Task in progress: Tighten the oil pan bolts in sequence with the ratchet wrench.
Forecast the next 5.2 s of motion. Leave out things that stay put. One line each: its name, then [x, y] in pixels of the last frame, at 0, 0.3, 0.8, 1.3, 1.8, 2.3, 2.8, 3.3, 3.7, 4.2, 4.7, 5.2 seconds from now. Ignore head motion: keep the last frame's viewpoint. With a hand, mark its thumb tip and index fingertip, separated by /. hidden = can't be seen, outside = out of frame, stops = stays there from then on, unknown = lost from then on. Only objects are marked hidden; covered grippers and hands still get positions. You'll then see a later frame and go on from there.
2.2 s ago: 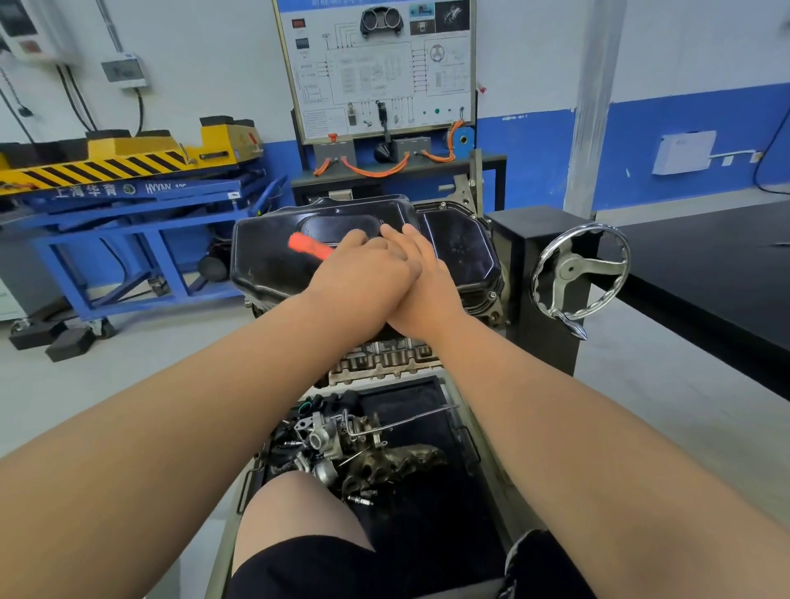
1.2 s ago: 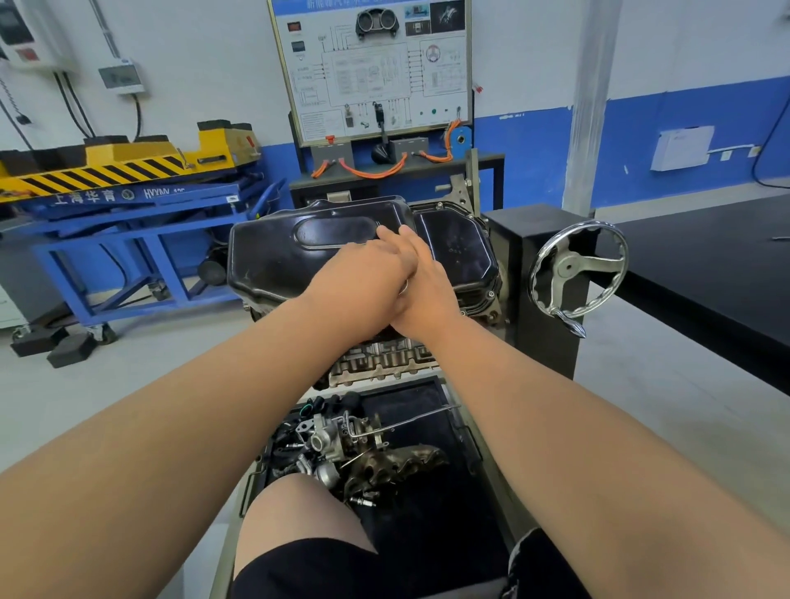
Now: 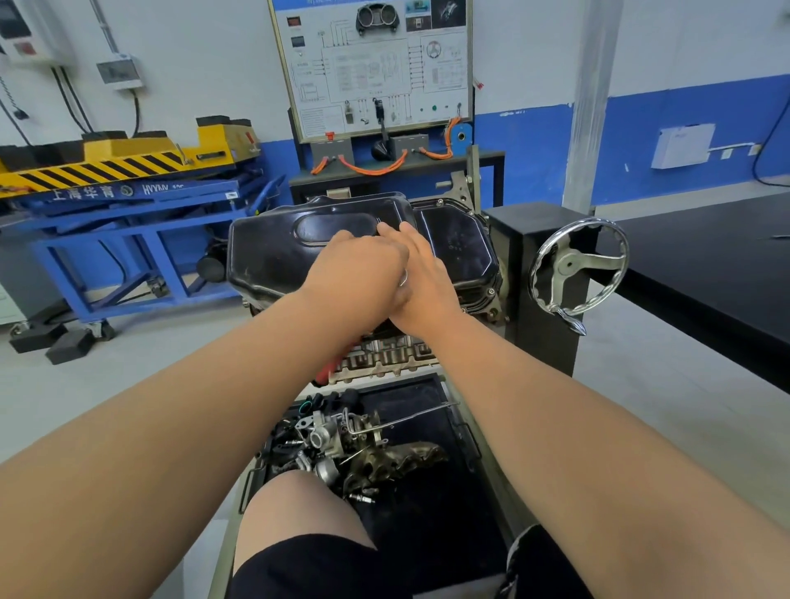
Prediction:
red-handled ratchet wrench: [346, 343] [334, 241] [319, 272] [316, 287] [369, 345] [405, 346] [358, 318] [310, 288] [377, 345] [361, 339] [343, 333] [419, 368]
left hand: [410, 272]/[397, 257] [395, 275]/[411, 260] [389, 274]/[406, 251] [383, 283]/[408, 252] [404, 280]/[399, 252] [414, 286]/[387, 250] [398, 282]/[392, 253] [383, 283]/[400, 259] [407, 277]/[387, 247] [396, 289]/[407, 276] [406, 285]/[413, 254] [400, 300]/[392, 301]
right hand: [379, 283]/[382, 226] [378, 283]/[382, 229] [374, 281]/[380, 229] [376, 285]/[374, 238] [378, 291]/[375, 235] [381, 290]/[377, 236] [380, 286]/[377, 234] [374, 286]/[377, 234] [379, 290]/[377, 235] [383, 288]/[379, 235] [391, 286]/[386, 243] [407, 315]/[408, 328]

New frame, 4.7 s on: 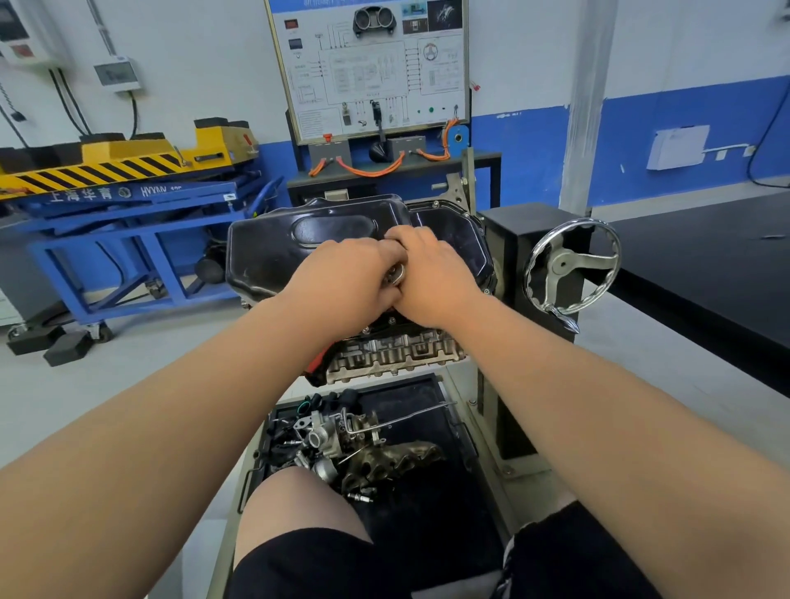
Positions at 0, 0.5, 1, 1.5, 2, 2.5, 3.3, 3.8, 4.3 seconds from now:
red-handled ratchet wrench: [339, 331] [414, 365] [468, 361] [460, 342] [464, 348] [383, 338] [373, 344] [378, 334] [383, 261]
left hand: [401, 284]/[408, 254] [396, 299]/[388, 300] [403, 322]/[421, 314] [395, 320]/[421, 316] [395, 319]/[414, 320] [361, 304]/[354, 305] [370, 291]/[382, 293] [367, 285]/[365, 252] [376, 278]/[346, 227]
right hand: [387, 286]/[381, 244] [402, 313]/[404, 326] [418, 314]/[437, 326] [416, 332]/[432, 326] [416, 334]/[433, 327] [337, 283]/[379, 285] [344, 280]/[388, 287] [337, 280]/[376, 280] [364, 259]/[364, 251]

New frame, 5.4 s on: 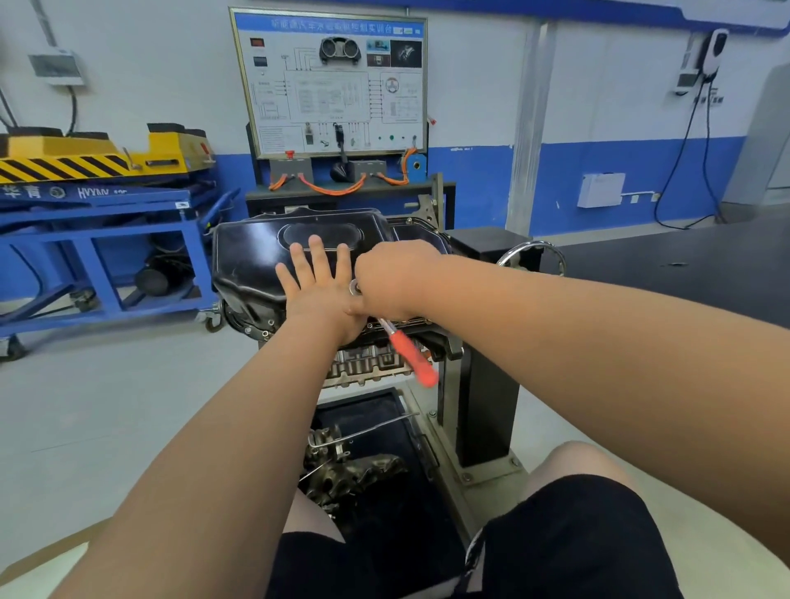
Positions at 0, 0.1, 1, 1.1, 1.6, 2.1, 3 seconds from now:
red-handled ratchet wrench: [396, 336] [396, 335] [398, 331] [398, 330] [388, 253] [382, 246] [377, 342]
right hand: [347, 292]/[359, 266] [364, 277]/[356, 260] [348, 284]/[351, 271] [346, 288]/[376, 291] [358, 284]/[350, 260] [354, 273]/[338, 245] [344, 291]/[354, 259]

